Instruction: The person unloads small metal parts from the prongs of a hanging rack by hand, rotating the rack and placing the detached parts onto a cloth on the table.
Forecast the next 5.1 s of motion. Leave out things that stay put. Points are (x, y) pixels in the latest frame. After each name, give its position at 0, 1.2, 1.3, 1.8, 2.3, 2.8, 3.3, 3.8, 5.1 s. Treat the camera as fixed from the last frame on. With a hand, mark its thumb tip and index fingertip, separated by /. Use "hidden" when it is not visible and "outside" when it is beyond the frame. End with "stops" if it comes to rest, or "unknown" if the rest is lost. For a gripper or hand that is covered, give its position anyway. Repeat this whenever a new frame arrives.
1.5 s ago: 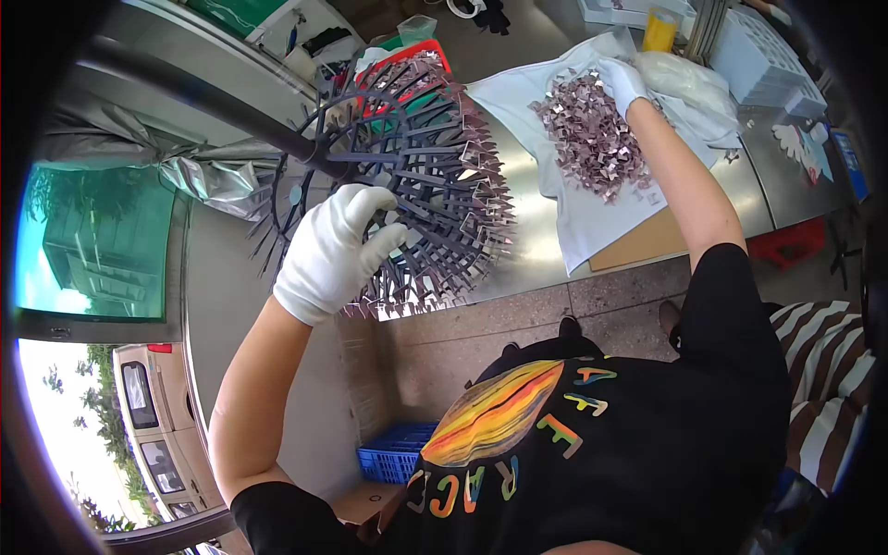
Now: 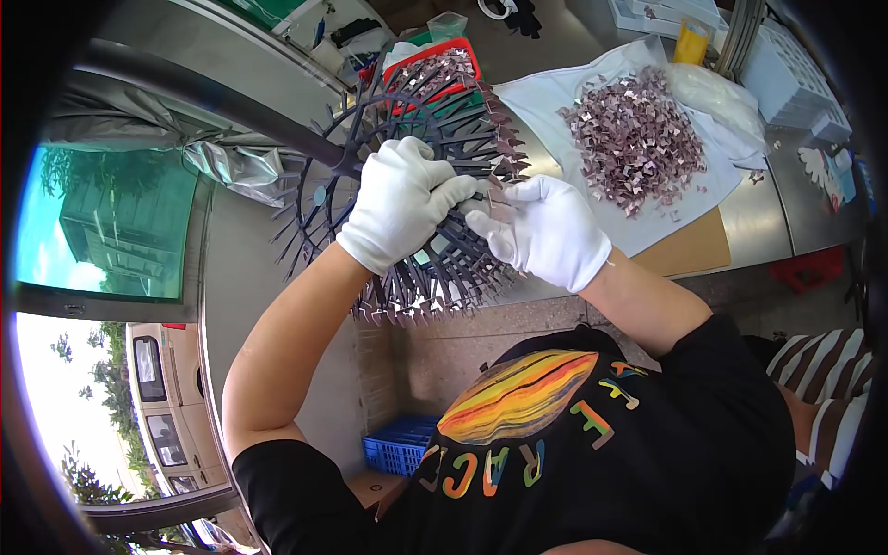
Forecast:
dark round pronged rack: (409, 194) (418, 186) (422, 182) (426, 184) (427, 185) (435, 181) (429, 183) (434, 185) (395, 213)
handful of small pinkish metal parts: (499, 205) (549, 219) (547, 193) (562, 171) (544, 149) (555, 125) (571, 106) (521, 99) hidden
left hand: (465, 185)/(453, 184) (478, 176)/(465, 177) (484, 162)/(472, 159) (477, 131)/(462, 126) (497, 124)/(484, 139) (484, 94)/(453, 98) (486, 103)/(471, 120) (471, 104)/(465, 97) (289, 266)/(295, 256)
right hand: (508, 190)/(486, 195) (557, 191)/(533, 185) (549, 167)/(523, 165) (566, 146)/(541, 146) (541, 126)/(526, 124) (551, 102)/(537, 105) (566, 83)/(554, 80) (511, 77)/(496, 85) (487, 340)/(476, 334)

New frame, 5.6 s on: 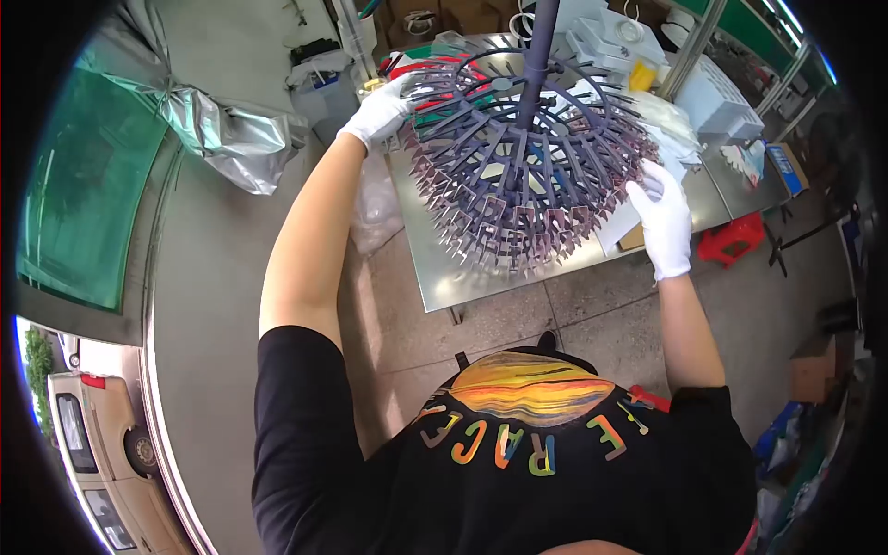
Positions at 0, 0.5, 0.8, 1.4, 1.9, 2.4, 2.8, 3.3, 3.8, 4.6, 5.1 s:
dark round pronged rack: (524, 153) (525, 143) (545, 144) (548, 149) (543, 140) (564, 126) (554, 133) (540, 137) (547, 136) (576, 144) (565, 143)
handful of small pinkish metal parts: hidden hidden hidden hidden (480, 204) (508, 218) (507, 214) (536, 244) (533, 221) (571, 231) (586, 225)
left hand: (427, 100)/(425, 78) (439, 125)/(452, 113) (501, 185)/(494, 170) (460, 179)/(462, 170) (484, 164)/(488, 166) (477, 156)/(484, 164) (516, 162)/(517, 176) (482, 179)/(462, 173) (547, 182)/(546, 179) (572, 174)/(569, 166) (582, 174)/(574, 168)
right hand: (633, 183)/(644, 167) (634, 125)/(641, 114) (634, 81)/(637, 79) (609, 218)/(607, 199) (500, 205)/(500, 193) (516, 212)/(516, 195) (512, 193)/(511, 185) (541, 232)/(538, 207) (538, 203)/(539, 196) (582, 211)/(577, 199) (595, 204)/(592, 197)

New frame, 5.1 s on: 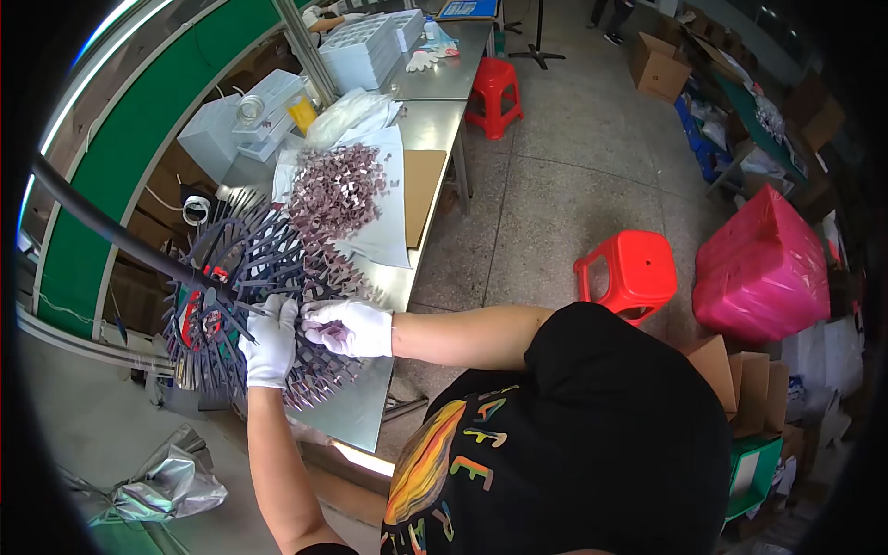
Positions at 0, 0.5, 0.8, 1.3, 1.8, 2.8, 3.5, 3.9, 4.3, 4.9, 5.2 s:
dark round pronged rack: (261, 301) (241, 316) (241, 308) (240, 286) (254, 240) (245, 248) (244, 237) (246, 251) (249, 242) (248, 243) (249, 234)
handful of small pinkish metal parts: (329, 333) (325, 299) (330, 300) (328, 271) (371, 191) hidden hidden hidden hidden hidden hidden
handful of small pinkish metal parts: hidden hidden hidden hidden hidden (332, 252) (334, 222) (325, 226) (334, 221) (331, 231) (342, 218)
left hand: (290, 305)/(286, 304) (291, 282)/(287, 287) (290, 281)/(284, 286) (290, 269)/(285, 269) (288, 256)/(278, 256) (286, 247)/(283, 250) (285, 227)/(276, 229) (291, 228)/(289, 239) (292, 261)/(283, 264) (292, 236)/(290, 240) (287, 231)/(277, 229)
right hand: (314, 315)/(308, 312) (315, 281)/(306, 286) (315, 282)/(308, 288) (311, 260)/(303, 269) (359, 186)/(358, 189) (332, 247)/(317, 264) (321, 219)/(303, 234) (312, 224)/(304, 230) (314, 221)/(305, 238) (311, 234)/(303, 243) (328, 217)/(309, 236)

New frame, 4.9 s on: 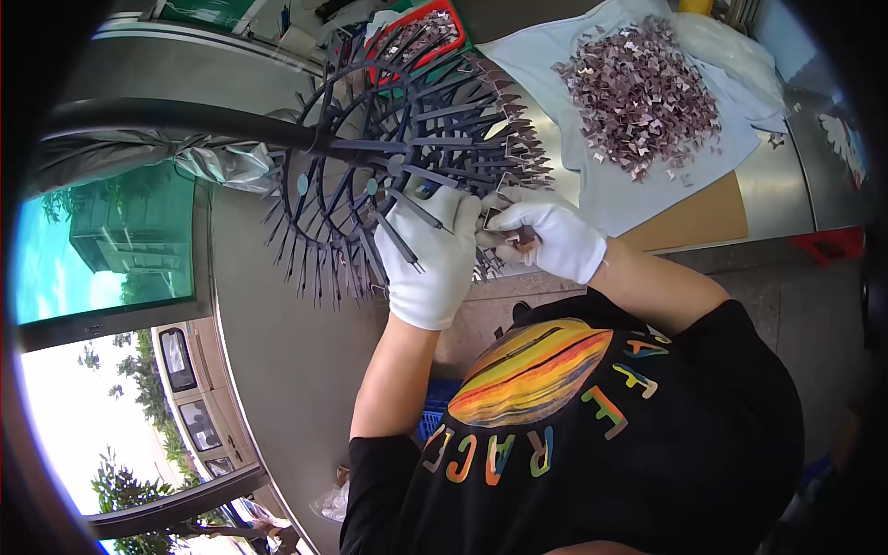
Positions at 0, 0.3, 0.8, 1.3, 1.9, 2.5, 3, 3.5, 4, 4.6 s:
handful of small pinkish metal parts: (522, 240) (550, 241) (547, 237) (545, 210) (520, 261) (522, 269) (529, 237) (544, 208) (552, 187) (553, 233)
left hand: (470, 203)/(464, 203) (470, 192)/(458, 179) (474, 201)/(468, 202) (498, 183)/(494, 180) (470, 228)/(467, 225) (464, 230)/(458, 226) (475, 204)/(473, 205) (495, 176)/(482, 184) (497, 164)/(483, 154) (498, 189)/(488, 183)
right hand: (499, 215)/(486, 205) (540, 220)/(504, 201) (533, 223)/(507, 214) (526, 190)/(504, 180) (496, 246)/(481, 243) (502, 260)/(484, 249) (512, 216)/(488, 208) (522, 185)/(503, 179) (535, 151)/(508, 151) (530, 199)/(520, 189)

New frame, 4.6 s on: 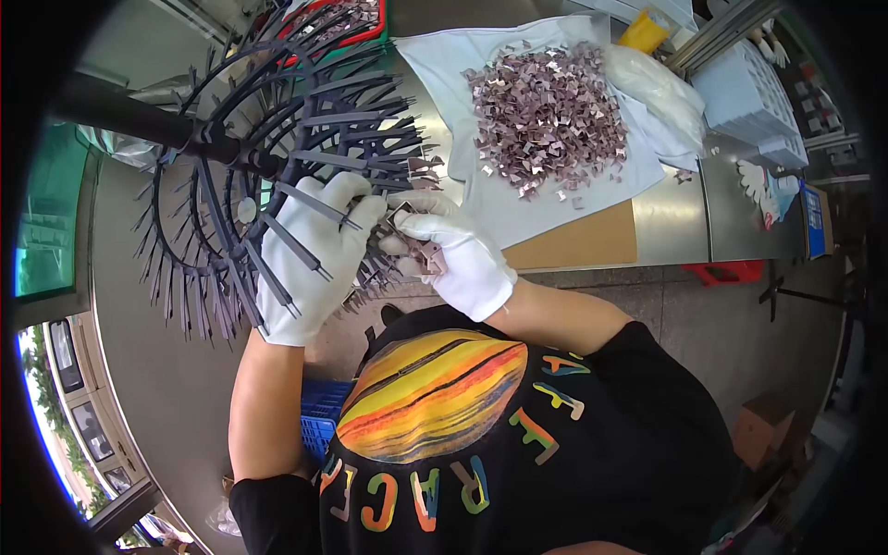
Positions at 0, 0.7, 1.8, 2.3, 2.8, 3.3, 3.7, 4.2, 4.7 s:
dark round pronged rack: (284, 173) (286, 185) (261, 184) (243, 204) (224, 239) (174, 289) (198, 257) (143, 261) (327, 126)
handful of small pinkish metal parts: (426, 255) (443, 277) (419, 260) (420, 209) hidden hidden hidden hidden hidden
left hand: (370, 204)/(361, 194) (363, 226)/(357, 218) (375, 217)/(363, 201) (380, 197)/(385, 197) (383, 387)/(370, 369) (206, 469)/(196, 458) (202, 451)/(192, 436) (177, 285)/(180, 278) (208, 214)/(227, 209)
right hand: (405, 217)/(397, 203) (424, 248)/(408, 232) (408, 223)/(387, 217) (412, 199)/(395, 193) (569, 85)/(562, 83) unknown

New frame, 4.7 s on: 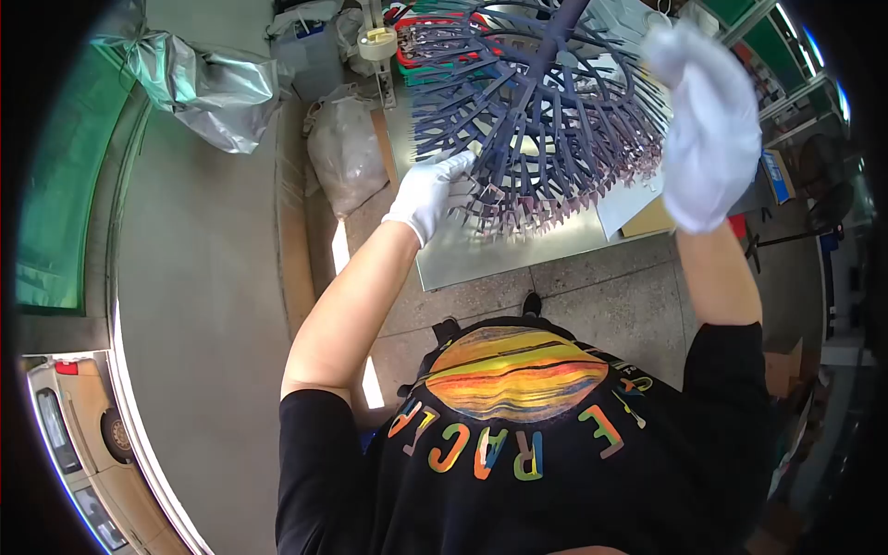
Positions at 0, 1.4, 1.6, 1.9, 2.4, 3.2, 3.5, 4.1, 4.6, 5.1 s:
dark round pronged rack: (534, 111) (510, 98) (506, 97) (501, 100) (503, 97) (497, 104) (523, 117) (537, 123) (536, 126) (511, 105)
handful of small pinkish metal parts: hidden (503, 226) (495, 222) (485, 224) (523, 231) (553, 236) (553, 234) (561, 243) (567, 229) (569, 232)
left hand: (467, 151)/(472, 156) (508, 178)/(511, 191) (502, 177)/(506, 183) (495, 179)/(498, 184) (494, 175)/(498, 176) (515, 241)/(504, 246) (565, 206)/(568, 186) (563, 196)/(563, 169) (570, 186)/(560, 171) (576, 190)/(567, 188)
right hand: (669, 81)/(658, 47) (511, 202)/(507, 194) (503, 201)/(498, 192) (491, 209)/(486, 197) (530, 221)/(528, 202) (566, 226)/(554, 205) (560, 217)/(562, 205) (570, 232)/(562, 211) (583, 204)/(576, 199) (574, 212)/(576, 203)

